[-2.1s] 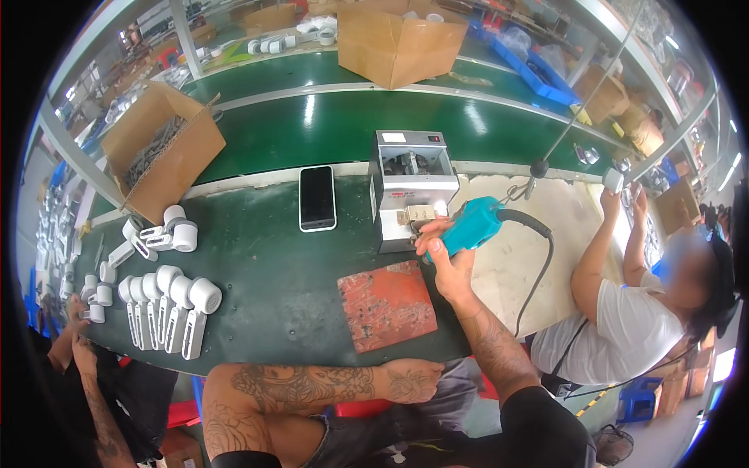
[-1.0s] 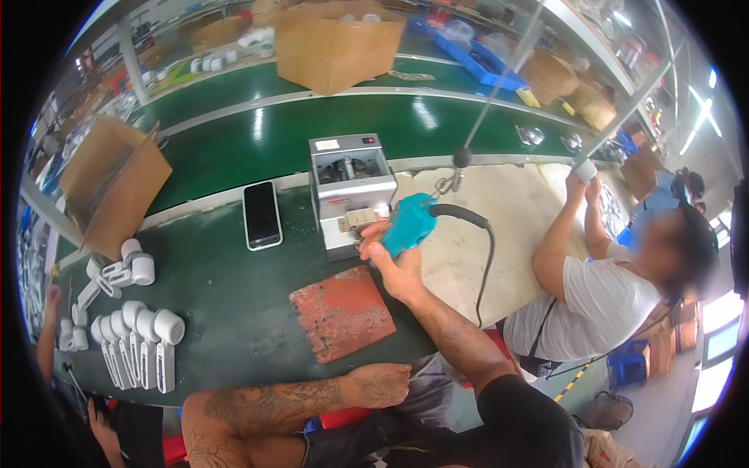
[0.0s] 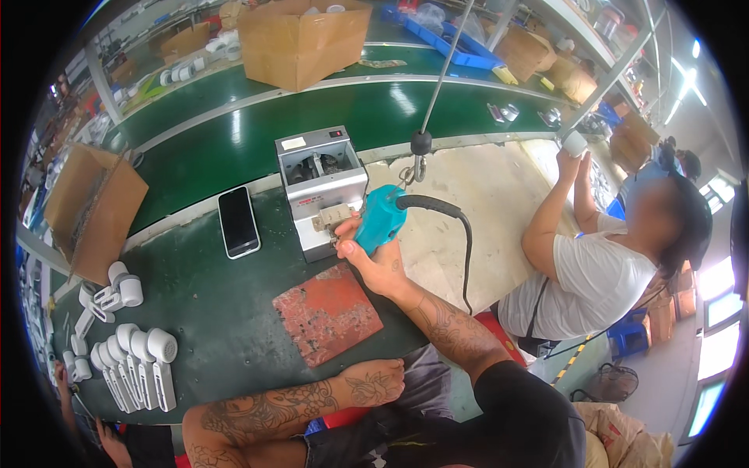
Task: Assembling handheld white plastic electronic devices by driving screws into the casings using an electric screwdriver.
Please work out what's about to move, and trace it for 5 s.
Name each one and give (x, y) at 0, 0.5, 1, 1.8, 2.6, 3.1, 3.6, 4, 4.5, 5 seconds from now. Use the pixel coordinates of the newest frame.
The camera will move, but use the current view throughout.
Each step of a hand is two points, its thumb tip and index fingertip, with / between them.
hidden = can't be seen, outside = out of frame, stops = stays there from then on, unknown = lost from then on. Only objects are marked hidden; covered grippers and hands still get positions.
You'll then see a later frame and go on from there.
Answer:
teal electric screwdriver: (379, 219) (378, 216) (375, 218) (500, 262) (443, 269) (465, 268) (380, 166) (364, 165) (377, 199) (372, 204)
white handheld fan: (573, 144) (573, 144) (573, 144) (437, 212) (360, 293) (350, 303) (346, 298) (337, 289) stops
left hand: (395, 368)/(395, 361) (392, 357)/(393, 349) (388, 378)/(385, 371) (435, 241)/(427, 215) (342, 312)/(344, 280) (355, 311)/(350, 293) (362, 304)/(349, 282) (354, 294)/(343, 274) stops
right hand: (340, 245)/(342, 235) (340, 243)/(343, 229) (338, 244)/(340, 226) (475, 275)/(469, 243) (421, 289)/(416, 249) (476, 277)/(413, 247) (348, 170)/(336, 172) (331, 175)/(329, 185) (351, 211)/(337, 213) (344, 221)/(341, 229)

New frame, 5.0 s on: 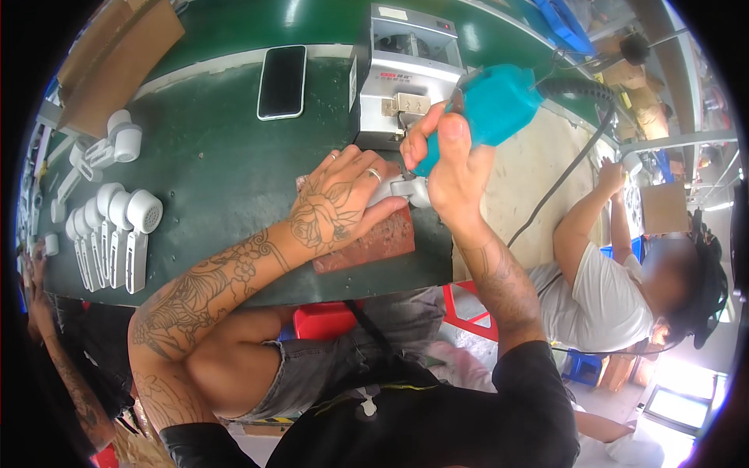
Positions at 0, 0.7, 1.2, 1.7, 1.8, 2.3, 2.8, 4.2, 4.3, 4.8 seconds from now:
teal electric screwdriver: (482, 112) (497, 78) (520, 135) (500, 144) (498, 145) (509, 138) (539, 122) (509, 128) stops
white handheld fan: (400, 188) (403, 189) (402, 192) (401, 191) (399, 191) (400, 192) (180, 161) (125, 241) stops
left hand: (398, 203)/(387, 174) (387, 193)/(393, 173) (386, 193)/(386, 174) (388, 194)/(387, 176) (388, 194)/(386, 176) (381, 194)/(382, 171) (183, 185)/(169, 165) (88, 243)/(74, 266) (90, 238)/(72, 260) (86, 237)/(72, 245)
right hand: (447, 114)/(425, 125) (466, 64)/(441, 69) (496, 121)/(449, 119) (472, 144)/(437, 142) (470, 144)/(437, 145) (501, 127)/(457, 119) (533, 107)/(521, 96) (499, 119)/(493, 101) (497, 119)/(490, 100) (493, 118)/(487, 99)

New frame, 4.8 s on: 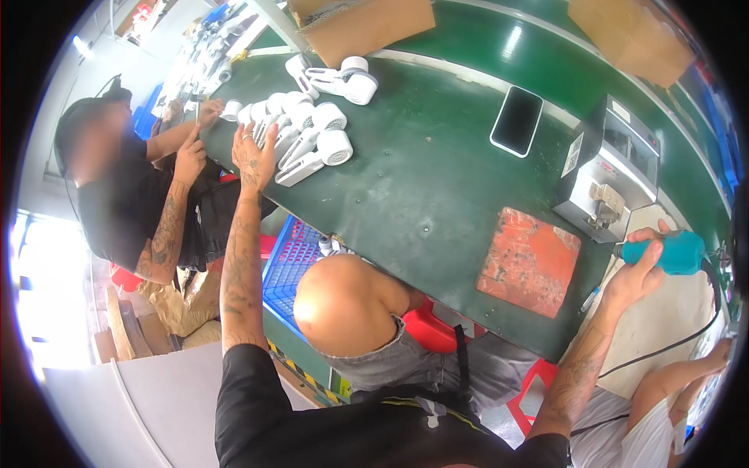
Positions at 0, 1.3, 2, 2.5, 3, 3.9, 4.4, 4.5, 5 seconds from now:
teal electric screwdriver: (665, 253) (662, 370) (661, 356) (661, 310) (660, 303) (676, 294) (678, 201) (679, 202) (672, 246)
white handheld fan: hidden (664, 280) (583, 288) (565, 290) (564, 290) (573, 284) (573, 270) stops
left hand: (273, 129)/(252, 125) (672, 287)/(665, 260) (569, 292)/(574, 274) (558, 299)/(568, 276) (561, 294)/(560, 279) (564, 289)/(570, 270) (557, 277)/(571, 254) stops
right hand: (660, 241)/(661, 222) (655, 355)/(672, 337) (655, 359)/(647, 310) (659, 315)/(638, 258) (658, 306)/(633, 252) (683, 295)/(652, 239) (662, 184)/(642, 176) (661, 184)/(641, 180) (657, 230)/(633, 214)

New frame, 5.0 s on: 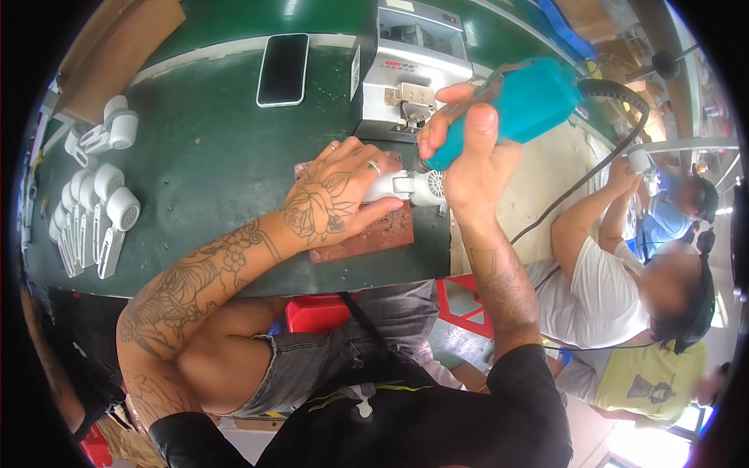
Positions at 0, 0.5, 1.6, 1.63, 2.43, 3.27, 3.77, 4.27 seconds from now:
teal electric screwdriver: (513, 110) (495, 116) (526, 140) (524, 143) (515, 163) (525, 198) (468, 128) (468, 128)
white handheld fan: (404, 186) (401, 186) (401, 183) (402, 183) (424, 189) (228, 32) (202, 111) (170, 102)
left hand: (394, 204)/(390, 170) (394, 203)/(387, 170) (391, 189)/(389, 169) (391, 190)/(388, 170) (403, 200)/(404, 175) (193, 68)/(188, 40) (188, 149)/(192, 111) (218, 117)/(201, 98)
right hand: (482, 101)/(444, 99) (463, 107)/(437, 118) (507, 117)/(459, 108) (504, 126)/(456, 114) (489, 163)/(470, 156) (491, 193)/(510, 161) (419, 219)/(429, 196) (465, 233)/(471, 214)

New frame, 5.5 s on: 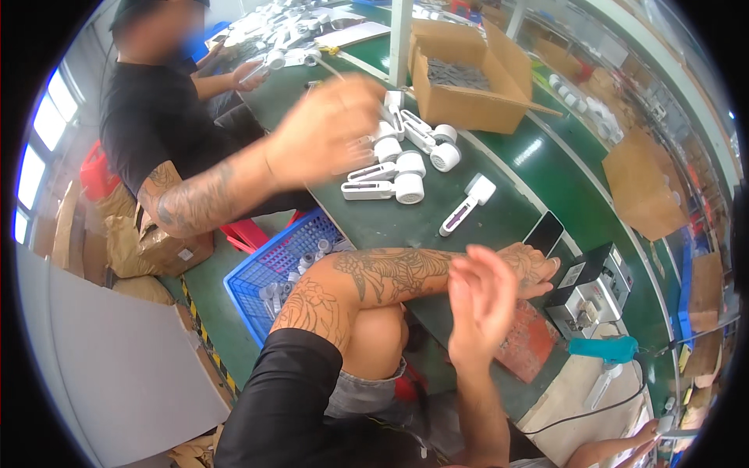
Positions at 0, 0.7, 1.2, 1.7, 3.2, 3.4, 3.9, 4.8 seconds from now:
teal electric screwdriver: (603, 349) (608, 347) (593, 435) (596, 440) hidden (622, 375) stops
white handheld fan: (604, 381) (604, 381) (604, 381) (603, 382) (544, 369) stops
left hand: (512, 281)/(515, 266) (572, 318)/(566, 310) (606, 383)/(602, 368) (600, 392)/(598, 375) (539, 372)/(544, 356) stops
right hand: (471, 288)/(497, 260) (589, 343)/(603, 340) (579, 428)/(589, 415) (578, 434)/(594, 423) unknown

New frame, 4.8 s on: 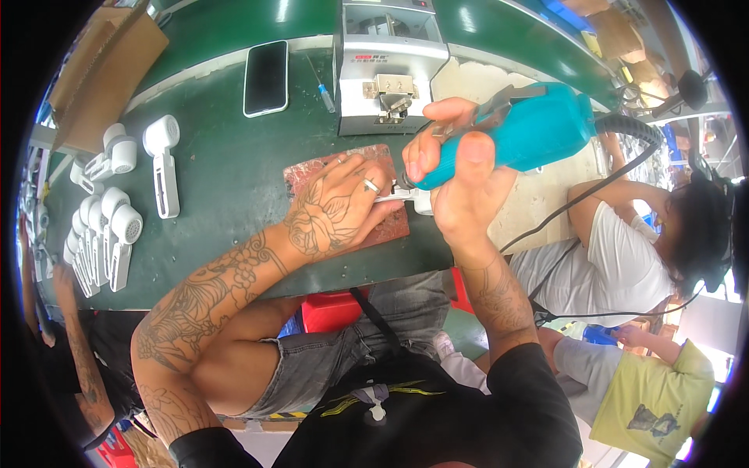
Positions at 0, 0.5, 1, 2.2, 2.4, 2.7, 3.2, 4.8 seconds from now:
teal electric screwdriver: (509, 136) (524, 132) (471, 36) (469, 92) (468, 81) (468, 47) (500, 117) (542, 148)
white handheld fan: (404, 195) (403, 188) (395, 179) (390, 177) (391, 178) (391, 179) (392, 177) (399, 211)
left hand: (393, 208)/(379, 182) (396, 198)/(387, 176) (386, 178)/(385, 163) (385, 176)/(377, 163) (384, 176)/(378, 165) (385, 177)/(378, 165) (385, 175)/(378, 162) (379, 224)/(379, 195)
right hand: (467, 135)/(433, 112) (504, 128)/(449, 101) (427, 28)/(409, 42) (425, 91)/(408, 105) (431, 73)/(412, 85) (430, 34)/(410, 45) (470, 106)/(431, 102) (533, 140)/(512, 124)

